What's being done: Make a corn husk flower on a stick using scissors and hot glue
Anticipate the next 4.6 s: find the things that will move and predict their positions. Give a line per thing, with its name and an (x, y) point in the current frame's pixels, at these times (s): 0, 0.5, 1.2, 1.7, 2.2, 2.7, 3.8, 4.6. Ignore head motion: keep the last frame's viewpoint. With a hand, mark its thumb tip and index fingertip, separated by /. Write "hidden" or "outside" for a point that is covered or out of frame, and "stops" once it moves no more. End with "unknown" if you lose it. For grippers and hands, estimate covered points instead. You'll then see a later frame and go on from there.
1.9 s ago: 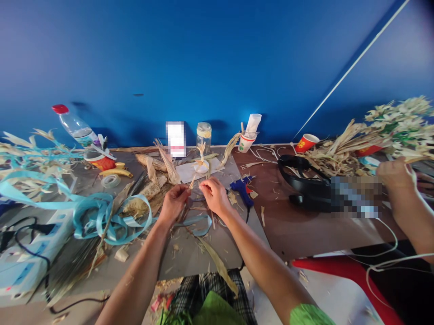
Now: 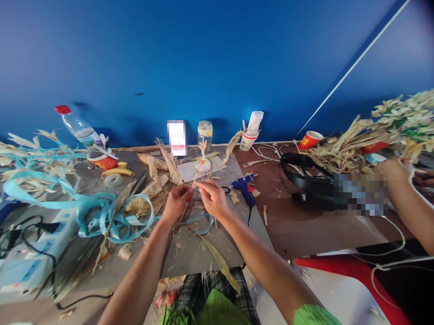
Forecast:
right hand: (203, 189)/(193, 186) (203, 187)/(199, 189) (197, 188)/(198, 192) (196, 191)/(199, 195) (200, 187)/(201, 189) (201, 186)/(201, 190) (199, 188)/(198, 192) (206, 181)/(204, 187)

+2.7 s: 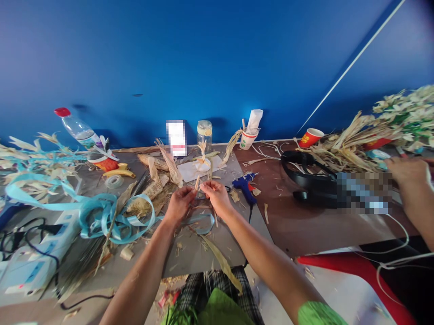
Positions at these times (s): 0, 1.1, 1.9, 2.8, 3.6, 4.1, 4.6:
corn husk flower on a thin stem: (196, 187) (197, 189) (196, 188) (201, 193) (194, 189) (193, 186) (187, 184)
left hand: (198, 191)/(197, 195) (199, 192)/(199, 197) (196, 192)/(194, 198) (199, 196)/(199, 201) (190, 194)/(190, 196) (193, 191)/(193, 193) (188, 188)/(186, 191)
right hand: (201, 185)/(201, 190) (199, 188)/(199, 191) (206, 180)/(204, 187) (202, 185)/(207, 193) (222, 170)/(223, 179) (199, 189)/(198, 198) (213, 179)/(212, 182)

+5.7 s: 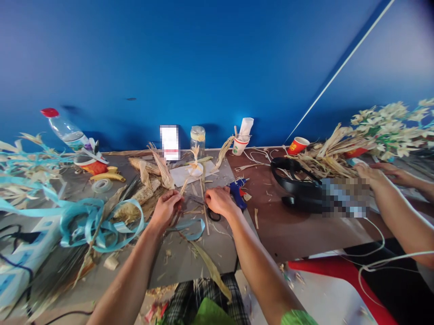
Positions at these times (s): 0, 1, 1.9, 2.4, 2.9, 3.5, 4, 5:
corn husk flower on a thin stem: (182, 190) (176, 187) (181, 190) (184, 193) (190, 194) (188, 201) stops
black-handled scissors: (209, 211) (190, 213) stops
wooden chopstick: (205, 207) (203, 207) (206, 195) (202, 191) (201, 196) (195, 198) stops
left hand: (183, 195)/(181, 198) (176, 193)/(175, 195) (181, 195)/(179, 197) (184, 197)/(183, 203) (190, 199)/(187, 206) (190, 205)/(190, 208) (181, 203)/(182, 206) (192, 204)/(193, 208)
right hand: (207, 199)/(206, 200) (202, 193)/(203, 195) (203, 186)/(202, 179) (196, 195)/(190, 194) (190, 195)/(194, 206) (191, 197)/(202, 213) (197, 193)/(209, 209) (190, 196)/(199, 212)

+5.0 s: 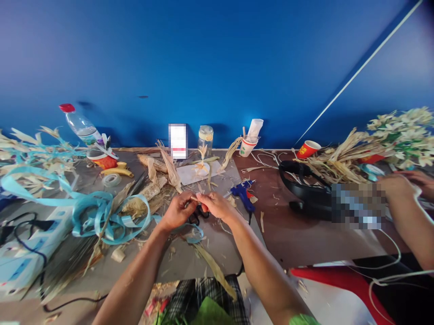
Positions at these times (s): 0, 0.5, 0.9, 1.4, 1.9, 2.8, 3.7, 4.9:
corn husk flower on a thin stem: (195, 199) (197, 199) (188, 188) (197, 191) (195, 197) (183, 184) stops
wooden chopstick: (203, 195) (204, 196) (226, 185) (207, 194) (204, 195) (216, 200) stops
left hand: (199, 203)/(200, 207) (191, 202)/(193, 206) (183, 193)/(183, 197) (196, 197)/(193, 202) (197, 202)/(195, 206) (183, 188)/(184, 192) stops
right hand: (197, 194)/(206, 211) (200, 194)/(210, 211) (227, 174)/(224, 191) (195, 193)/(200, 206) (198, 195)/(206, 211) (212, 187)/(209, 182) (202, 195)/(200, 195) (219, 192)/(219, 190)

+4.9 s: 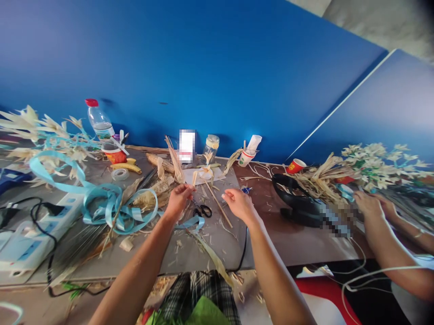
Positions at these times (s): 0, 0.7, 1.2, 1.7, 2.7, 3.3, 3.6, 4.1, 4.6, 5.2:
black-handled scissors: (199, 209) (195, 203) (202, 202) stops
right hand: (225, 193)/(223, 192) (195, 205)/(196, 199) (207, 192)/(204, 190) (196, 196)/(193, 196) (199, 193)/(198, 199) (199, 194)/(199, 202) (198, 193)/(200, 203) (197, 194)/(197, 203) (195, 195)/(195, 203) (202, 195)/(197, 194)

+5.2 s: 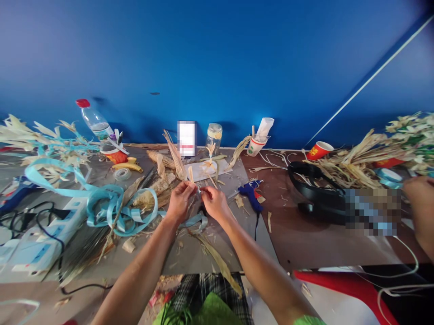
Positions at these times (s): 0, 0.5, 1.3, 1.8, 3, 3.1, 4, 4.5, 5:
black-handled scissors: (201, 198) (205, 208) stops
blue hot glue gun: (249, 192) (249, 192) (249, 191) (275, 179) (218, 194) stops
right hand: (203, 193)/(197, 192) (218, 183)/(216, 182) (248, 200)/(251, 195) (263, 185)/(260, 176) (212, 203)/(214, 204) stops

